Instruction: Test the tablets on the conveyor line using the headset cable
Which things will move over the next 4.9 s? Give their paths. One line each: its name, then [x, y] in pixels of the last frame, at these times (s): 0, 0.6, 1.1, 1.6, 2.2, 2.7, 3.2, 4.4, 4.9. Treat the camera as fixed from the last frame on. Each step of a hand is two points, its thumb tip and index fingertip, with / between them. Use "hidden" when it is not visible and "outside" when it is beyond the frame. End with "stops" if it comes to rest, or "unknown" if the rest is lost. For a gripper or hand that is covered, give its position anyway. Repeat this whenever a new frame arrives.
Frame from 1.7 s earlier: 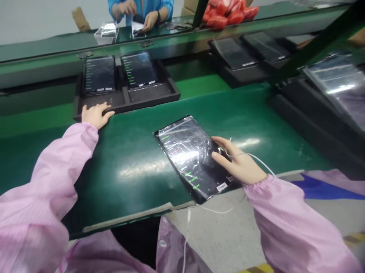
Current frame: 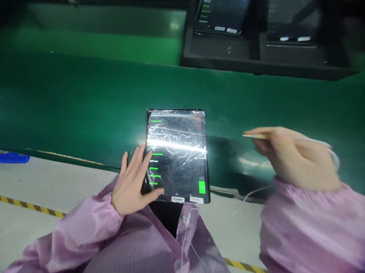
film-covered black tablet: [177, 155] [170, 153] [171, 153] [171, 151] [171, 148] [168, 147] [169, 146] [175, 149] [178, 149]
white headset cable with yellow plug: [308, 140] [224, 80] [221, 79] [216, 86] [224, 81] [221, 85] [224, 86] [216, 147] [221, 151]
left hand: [161, 186]/[151, 151] [164, 195]/[140, 154] [166, 195]/[142, 152] [168, 193]/[142, 154] [167, 192]/[141, 154] [165, 190]/[137, 153] [166, 191]/[138, 154] [166, 190]/[147, 156] [169, 191]/[149, 155]
right hand: [267, 125]/[244, 135] [195, 79]/[197, 100] [194, 84]/[195, 99] [191, 88]/[192, 101] [198, 94]/[200, 99] [197, 97]/[199, 101] [206, 101]/[204, 101] [188, 210]/[185, 218] unknown

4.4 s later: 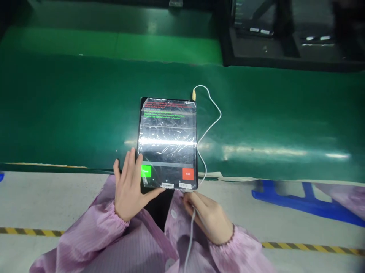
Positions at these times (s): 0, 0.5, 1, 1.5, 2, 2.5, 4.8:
white headset cable with yellow plug: [205, 136] [210, 140] [216, 143] [221, 146] [197, 87] [198, 87] [224, 129]
left hand: [164, 186]/[141, 153] [166, 185]/[143, 151] [163, 186]/[142, 150] [152, 174]/[138, 142] [151, 173]/[136, 142] [151, 170]/[138, 141] [161, 185]/[136, 148]

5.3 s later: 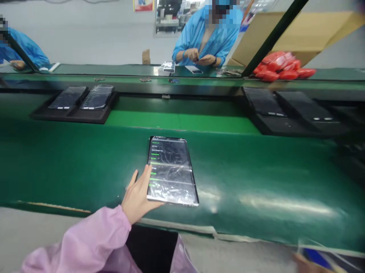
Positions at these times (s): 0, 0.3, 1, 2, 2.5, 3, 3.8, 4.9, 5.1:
film-covered black tablet: [171, 169] [174, 125] [166, 118] [136, 174] [139, 149] [160, 106] [160, 109] [150, 105] [140, 101]
white headset cable with yellow plug: hidden hidden hidden [210, 237] hidden hidden [180, 115] [179, 134] [169, 143]
left hand: [162, 200]/[150, 164] [170, 143]/[159, 117] [161, 135]/[149, 114] [114, 127]/[136, 131] [115, 116]/[126, 118] [93, 115]/[95, 115] [93, 118]/[95, 120] [83, 118]/[82, 117] [79, 122]/[79, 120]

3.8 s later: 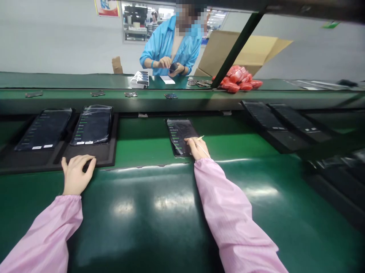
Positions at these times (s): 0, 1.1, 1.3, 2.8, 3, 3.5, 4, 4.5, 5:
white headset cable with yellow plug: [200, 139] [216, 166] [217, 185] hidden outside outside outside outside outside
black foam tray with two tablets: [62, 137] [60, 138] [59, 139] outside outside outside stops
left hand: [94, 160]/[95, 160] [76, 160]/[71, 159] [70, 167]/[67, 163] outside outside outside outside outside outside
right hand: [189, 139]/[184, 143] [198, 143]/[190, 150] [195, 158]/[187, 166] unknown

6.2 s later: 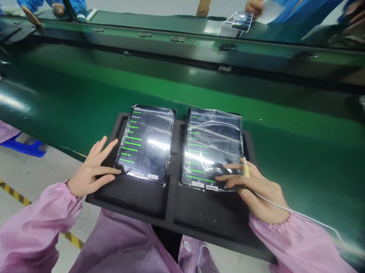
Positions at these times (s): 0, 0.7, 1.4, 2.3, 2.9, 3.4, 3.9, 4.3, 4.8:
white headset cable with yellow plug: [288, 210] [284, 210] [280, 209] [273, 204] [272, 211] [275, 208] [275, 214] [284, 220] [284, 216]
left hand: [113, 171]/[122, 172] [121, 142]/[131, 132] [124, 135]/[133, 128] [120, 144]/[130, 136] [127, 127]/[134, 119] [119, 153]/[131, 148] [120, 147]/[131, 141] [120, 146]/[131, 140] [121, 144]/[131, 138]
right hand: [233, 190]/[225, 189] [226, 175]/[220, 177] [222, 174]/[220, 170] [230, 170]/[224, 169] [219, 178]/[220, 177] [225, 172]/[222, 168] [220, 187]/[221, 182] [217, 192]/[219, 186] [219, 181]/[220, 179]

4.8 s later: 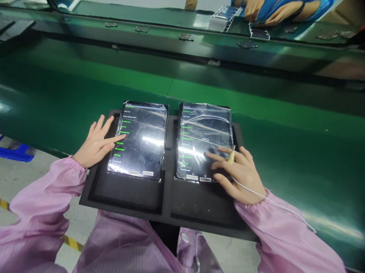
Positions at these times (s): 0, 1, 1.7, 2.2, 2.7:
white headset cable with yellow plug: [271, 200] [265, 191] [273, 207] [252, 215] [234, 222]
black foam tray with two tablets: [170, 162] [170, 162] [168, 162] [169, 165] [175, 155]
left hand: [114, 143]/[125, 136] [118, 126]/[123, 115] [107, 184]/[97, 156] [113, 211]/[102, 166] [119, 193]/[114, 155]
right hand: [212, 173]/[212, 171] [213, 162]/[210, 155] [220, 173]/[217, 160] unknown

